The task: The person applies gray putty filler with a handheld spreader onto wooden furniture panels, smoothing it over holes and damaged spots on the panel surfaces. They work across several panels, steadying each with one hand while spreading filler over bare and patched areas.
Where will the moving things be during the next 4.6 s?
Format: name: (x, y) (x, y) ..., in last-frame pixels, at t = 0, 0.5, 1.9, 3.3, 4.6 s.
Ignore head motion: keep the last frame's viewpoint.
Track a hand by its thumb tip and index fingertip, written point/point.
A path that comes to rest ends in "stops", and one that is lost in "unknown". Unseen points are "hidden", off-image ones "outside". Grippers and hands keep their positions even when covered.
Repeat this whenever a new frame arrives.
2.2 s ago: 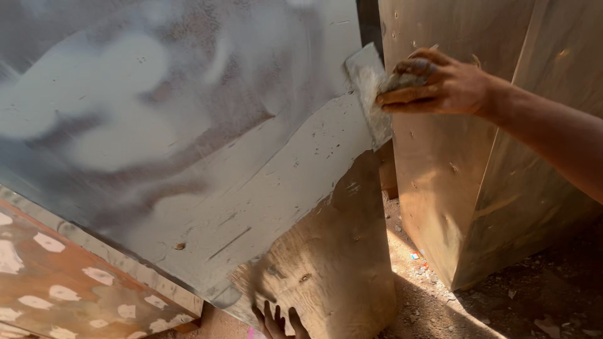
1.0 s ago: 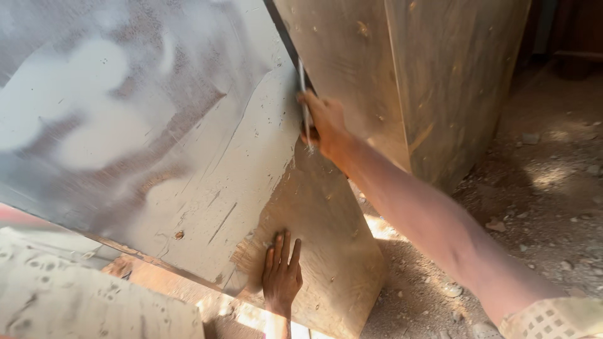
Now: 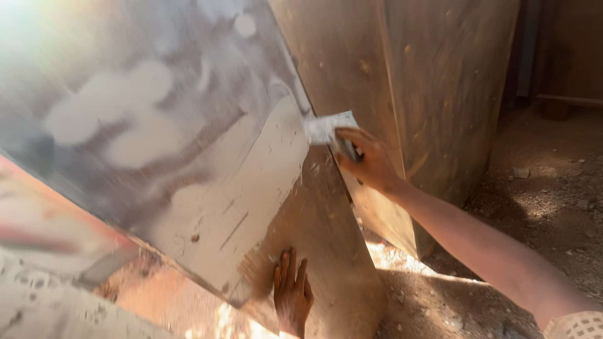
wide putty spreader with flat handle: (335, 133) (297, 189) (189, 293) (297, 243) (307, 227)
left hand: (304, 271)/(304, 253) (314, 285)/(311, 274) (318, 302)/(314, 290) (279, 301)/(276, 302) (284, 299)/(275, 287)
right hand: (336, 154)/(336, 130) (294, 212)/(298, 186) (170, 280)/(185, 277) (299, 259)/(301, 241) (310, 254)/(310, 224)

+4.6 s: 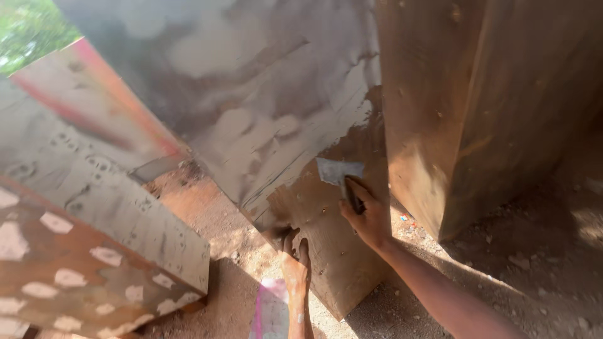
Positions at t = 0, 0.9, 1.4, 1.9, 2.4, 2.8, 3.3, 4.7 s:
wide putty spreader with flat handle: (343, 177) (347, 205) (248, 171) (319, 142) (335, 181) (301, 202) (270, 164) (308, 108)
left hand: (304, 236)/(297, 224) (292, 237)/(287, 227) (299, 240)/(289, 229) (299, 238)/(290, 226) (301, 242)/(289, 231) (310, 251)/(299, 238) (314, 249)/(299, 233) (314, 255)/(303, 239)
right hand: (339, 202)/(346, 175) (346, 222)/(337, 205) (276, 181)/(255, 184) (347, 172)/(328, 157) (340, 205)/(334, 189) (324, 219)/(307, 217) (270, 186)/(264, 170) (341, 120)/(315, 123)

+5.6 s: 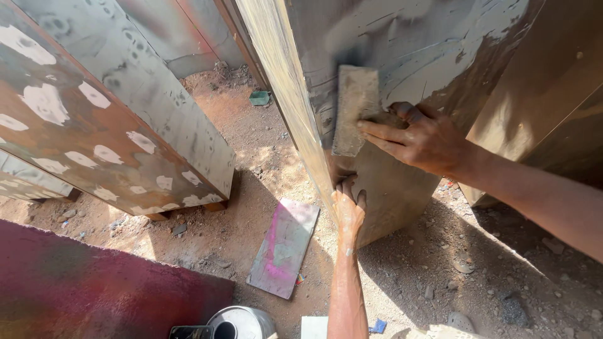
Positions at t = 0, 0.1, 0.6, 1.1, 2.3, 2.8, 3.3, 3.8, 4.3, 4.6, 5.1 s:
wide putty spreader with flat handle: (366, 113) (344, 119) (456, 66) outside (495, 7) (308, 142) (385, 152) (432, 153) (429, 160) (470, 132) (467, 74)
left hand: (364, 189)/(355, 170) (363, 190)/(354, 171) (354, 178)/(348, 174) (340, 165)/(340, 168) (346, 169)/(349, 167) (333, 200)/(334, 196) (350, 219)/(349, 214) (354, 175)/(358, 170) (348, 151)/(350, 139) (356, 148)/(357, 138) (357, 145)/(359, 134)
right hand: (387, 140)/(368, 132) (372, 137)/(353, 134) (466, 85)/(452, 73) (557, 7)/(542, 11) (487, 36)/(484, 30) (298, 174)/(312, 149) (382, 183)/(390, 157) (429, 177)/(438, 157) (423, 176)/(425, 164) (476, 153)/(474, 144) (481, 79)/(461, 76)

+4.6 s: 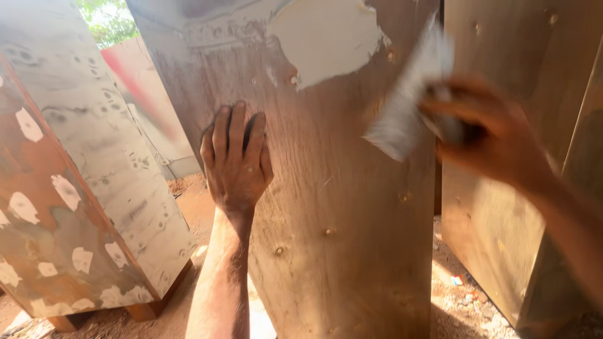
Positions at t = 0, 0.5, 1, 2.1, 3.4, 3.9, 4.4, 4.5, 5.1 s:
wide putty spreader with flat handle: (419, 96) (386, 9) (222, 87) outside outside outside (372, 158) (388, 155) (333, 135)
left hand: (260, 134)/(258, 113) (260, 128)/(259, 106) (288, 173)/(293, 153) (285, 181)/(284, 154) (283, 181)/(284, 156) (284, 182)/(282, 158) (280, 209)/(284, 190) (281, 211)/(286, 193) (292, 224)/(299, 206)
right hand: (445, 141)/(430, 109) (410, 20)/(379, 11) (246, 97)/(217, 99) (478, 14)/outside outside outside (370, 196)/(358, 178) (392, 189)/(378, 169) (363, 171)/(337, 156)

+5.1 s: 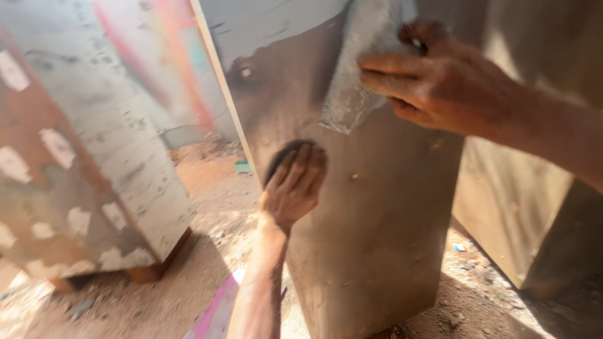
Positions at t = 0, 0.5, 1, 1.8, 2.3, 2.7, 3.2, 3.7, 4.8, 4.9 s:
wide putty spreader with flat handle: (369, 62) (286, 77) outside (486, 245) (453, 290) (450, 306) (485, 277) (422, 132) (249, 27) (299, 6)
left hand: (312, 171)/(321, 151) (314, 183)/(323, 161) (298, 184)/(302, 171) (418, 275)/(409, 256) outside/(459, 318) outside/(454, 336) (342, 278)/(297, 270) (342, 226)/(319, 196) (326, 197)/(317, 170) (325, 197)/(316, 172)
right hand: (399, 106)/(373, 87) (321, 95)/(288, 91) outside (517, 266)/(491, 241) (489, 304)/(460, 302) (489, 324)/(457, 320) (513, 312)/(483, 280) (416, 177)/(415, 149) (283, 31)/(253, 35) (330, 6)/(305, 14)

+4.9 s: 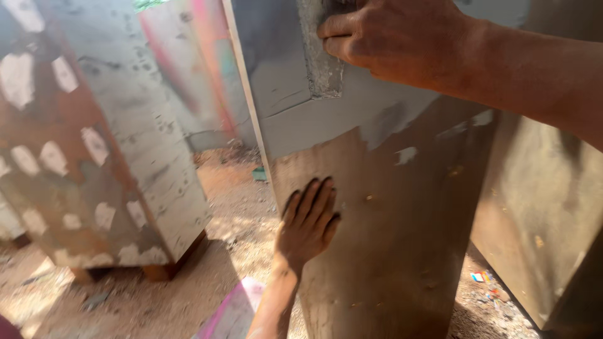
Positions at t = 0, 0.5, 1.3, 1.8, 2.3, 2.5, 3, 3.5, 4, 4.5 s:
wide putty spreader with flat handle: (327, 36) outside (411, 123) (359, 141) (313, 139) (429, 93) (562, 76) (520, 140) (412, 110) (267, 70)
left hand: (338, 214)/(332, 189) (329, 223)/(319, 191) (339, 210)/(331, 188) (358, 239)/(327, 221) (364, 249)/(335, 225) (361, 252)/(326, 224) (361, 254)/(323, 225) (367, 258)/(344, 229) (365, 265)/(342, 237) (369, 262)/(347, 233)
right hand: (356, 38)/(331, 43) outside (421, 158)/(404, 134) (394, 173)/(365, 164) (328, 159)/(312, 156) (448, 117)/(422, 108) (554, 100)/(538, 76) (518, 114)/(523, 109) unknown

